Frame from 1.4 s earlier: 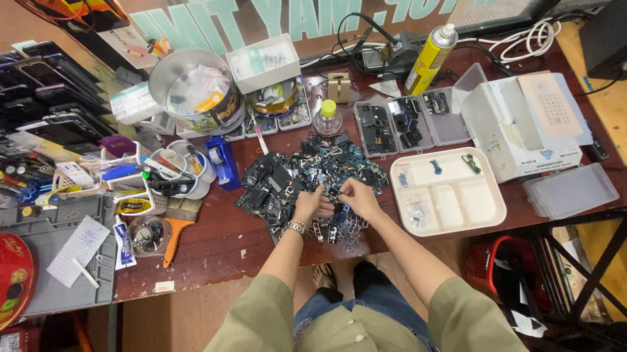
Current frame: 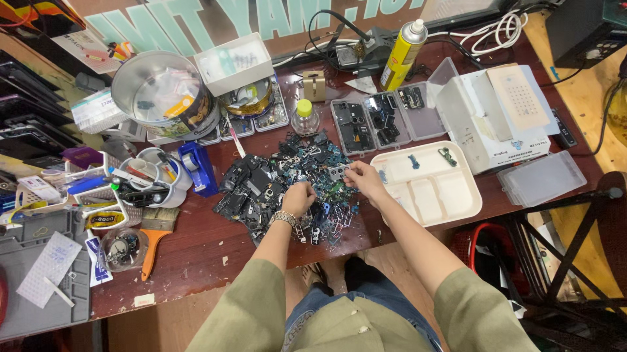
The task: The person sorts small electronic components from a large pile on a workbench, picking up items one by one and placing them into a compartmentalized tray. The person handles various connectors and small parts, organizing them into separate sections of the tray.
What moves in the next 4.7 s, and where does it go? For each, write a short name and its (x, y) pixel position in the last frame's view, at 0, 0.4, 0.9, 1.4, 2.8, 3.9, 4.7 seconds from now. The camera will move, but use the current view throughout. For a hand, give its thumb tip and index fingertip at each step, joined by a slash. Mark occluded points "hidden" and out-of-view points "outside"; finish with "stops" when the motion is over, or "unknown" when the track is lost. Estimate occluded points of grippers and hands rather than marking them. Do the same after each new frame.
silver phone camera cover: (337, 173) (339, 172) (346, 169) (355, 159) (398, 117) (403, 129) (403, 129)
left hand: (314, 196)/(312, 195) (322, 195)/(316, 191) (327, 163)/(328, 158) (338, 157)/(343, 157) (372, 136)/(373, 135) (290, 171)/(294, 170) (324, 184)/(322, 181)
right hand: (347, 171)/(346, 172) (347, 169)/(346, 170) (350, 161)/(342, 159) (354, 154)/(350, 145) (397, 122)/(395, 112) (314, 166)/(311, 156) (340, 177)/(334, 165)

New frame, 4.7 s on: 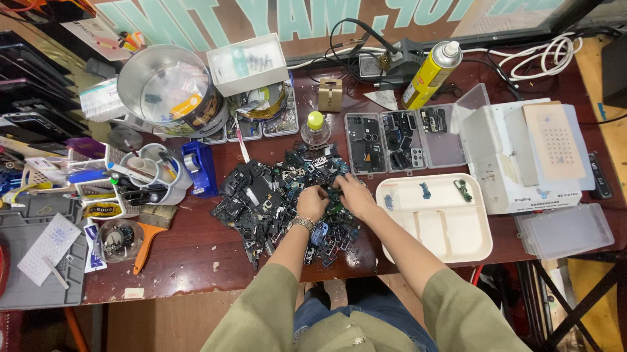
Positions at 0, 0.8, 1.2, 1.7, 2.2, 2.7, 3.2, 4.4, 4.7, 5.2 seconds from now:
small black circuit board: hidden (336, 184) (363, 186) (428, 176) (399, 186) (381, 195) stops
small pink metal frame: hidden hidden (361, 189) (408, 179) (399, 173) (395, 170) (391, 178) (406, 220) (406, 226) (406, 226)
left hand: (327, 201)/(324, 197) (326, 183)/(326, 179) (359, 184)/(355, 179) (404, 176)/(400, 172) (392, 167)/(390, 165) (386, 166)/(386, 163) (385, 175)/(384, 171) (399, 207)/(400, 207) (367, 188)/(371, 189) (301, 186)/(306, 184)
right hand: (343, 197)/(338, 185) (344, 186)/(340, 177) (367, 189)/(365, 180) (428, 179)/(429, 170) (399, 193)/(399, 182) (403, 170)/(398, 170) (393, 194)/(403, 190) (411, 225)/(411, 221) (400, 203)/(400, 196) (332, 206)/(329, 203)

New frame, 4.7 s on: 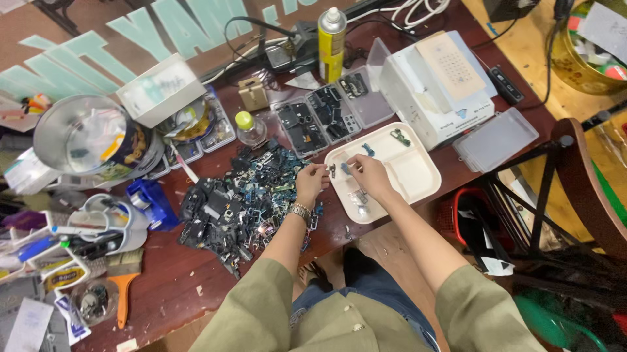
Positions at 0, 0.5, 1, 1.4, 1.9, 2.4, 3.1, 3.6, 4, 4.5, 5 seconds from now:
small blue circuit board: hidden hidden hidden (274, 190) (286, 180) (308, 173) (305, 175) (329, 169) (382, 150) stops
left hand: (322, 168)/(326, 168) (261, 188)/(266, 185) (257, 196)/(261, 193) (274, 190)/(276, 188) (279, 180)/(282, 177) (300, 198)/(296, 194) (286, 176)/(287, 171) (321, 171)/(321, 167) (373, 163)/(370, 158) (329, 171)/(328, 168) (288, 200)/(288, 197)
right hand: (352, 170)/(351, 164) (296, 196)/(292, 194) (286, 205)/(285, 199) (281, 193)/(280, 189) (297, 181)/(293, 175) (316, 173)/(310, 169) (311, 174)/(308, 169) (330, 174)/(328, 172) (380, 155)/(381, 148) (351, 167)/(350, 160) (303, 190)/(295, 177)

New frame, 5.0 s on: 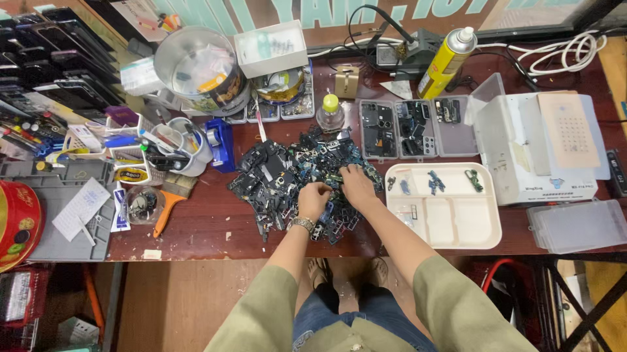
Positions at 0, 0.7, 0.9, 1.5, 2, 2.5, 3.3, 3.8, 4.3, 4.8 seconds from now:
small green circuit board: hidden (352, 180) (353, 179) (437, 181) (467, 175) (464, 181) stops
dark blue circuit board: hidden (332, 177) (345, 178) (407, 179) (418, 180) (431, 180) (429, 186) stops
left hand: (328, 191)/(329, 188) (332, 170)/(336, 170) (341, 169)/(345, 171) (407, 180)/(409, 179) (451, 185)/(450, 178) (434, 169)/(436, 166) (325, 181)/(324, 175) (310, 182)/(312, 177) (308, 182)/(309, 179) (331, 171)/(331, 168)
right hand: (345, 187)/(342, 173) (356, 187)/(353, 185) (358, 185)/(356, 183) (428, 186)/(433, 193) (463, 185)/(470, 183) (439, 176)/(442, 170) (336, 192)/(339, 179) (338, 195)/(343, 183) (338, 190)/(334, 179) (339, 179)/(341, 180)

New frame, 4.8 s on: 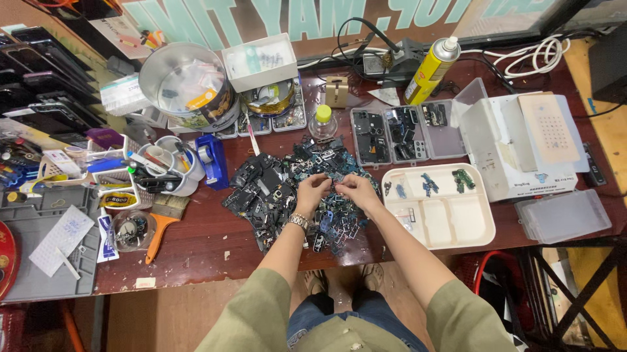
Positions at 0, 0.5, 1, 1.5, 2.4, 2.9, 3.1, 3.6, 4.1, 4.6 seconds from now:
teal charging port board: hidden hidden hidden (344, 183) (344, 175) (375, 180) (394, 181) (424, 182) stops
left hand: (329, 181)/(329, 177) (321, 179)/(322, 179) (327, 185)/(326, 187) (324, 186)/(325, 188) (332, 184)/(335, 176) (374, 184)/(374, 177) (391, 185)/(389, 178) (411, 194)/(410, 187) (329, 188)/(329, 185) (308, 191)/(309, 189)
right hand: (338, 188)/(339, 189) (344, 189)/(342, 184) (344, 189)/(344, 184) (346, 189)/(348, 180) (352, 174)/(348, 169) (381, 182)/(378, 178) (397, 188)/(396, 185) (426, 185)/(433, 177) (355, 195)/(353, 188) (337, 205)/(338, 197)

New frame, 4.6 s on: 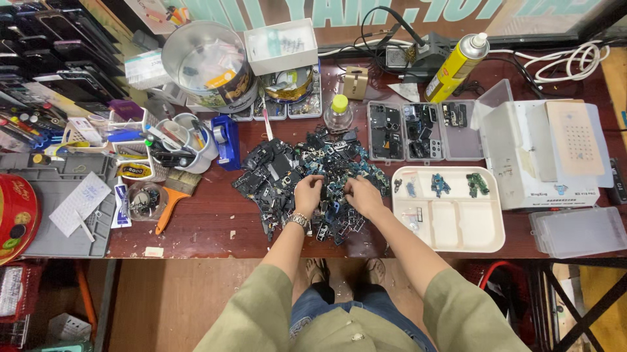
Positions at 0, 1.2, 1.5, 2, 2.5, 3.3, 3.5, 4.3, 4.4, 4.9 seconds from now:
blue charging port board: hidden (371, 184) (375, 187) (366, 176) (410, 177) (468, 179) (458, 178) (441, 188) stops
left hand: (320, 180)/(321, 178) (348, 200)/(344, 194) (351, 194)/(344, 190) (355, 176)/(357, 173) (399, 175)/(399, 174) (448, 186)/(449, 183) (442, 181)/(442, 181) (361, 175)/(364, 175) (342, 175)/(345, 174) (318, 179)/(323, 178)
right hand: (347, 197)/(348, 189) (369, 185)/(371, 187) (376, 188)/(376, 191) (370, 179)/(369, 179) (405, 181)/(403, 180) (460, 185)/(462, 177) (451, 183)/(450, 175) (382, 188)/(381, 180) (367, 192)/(366, 186) (338, 214)/(345, 202)

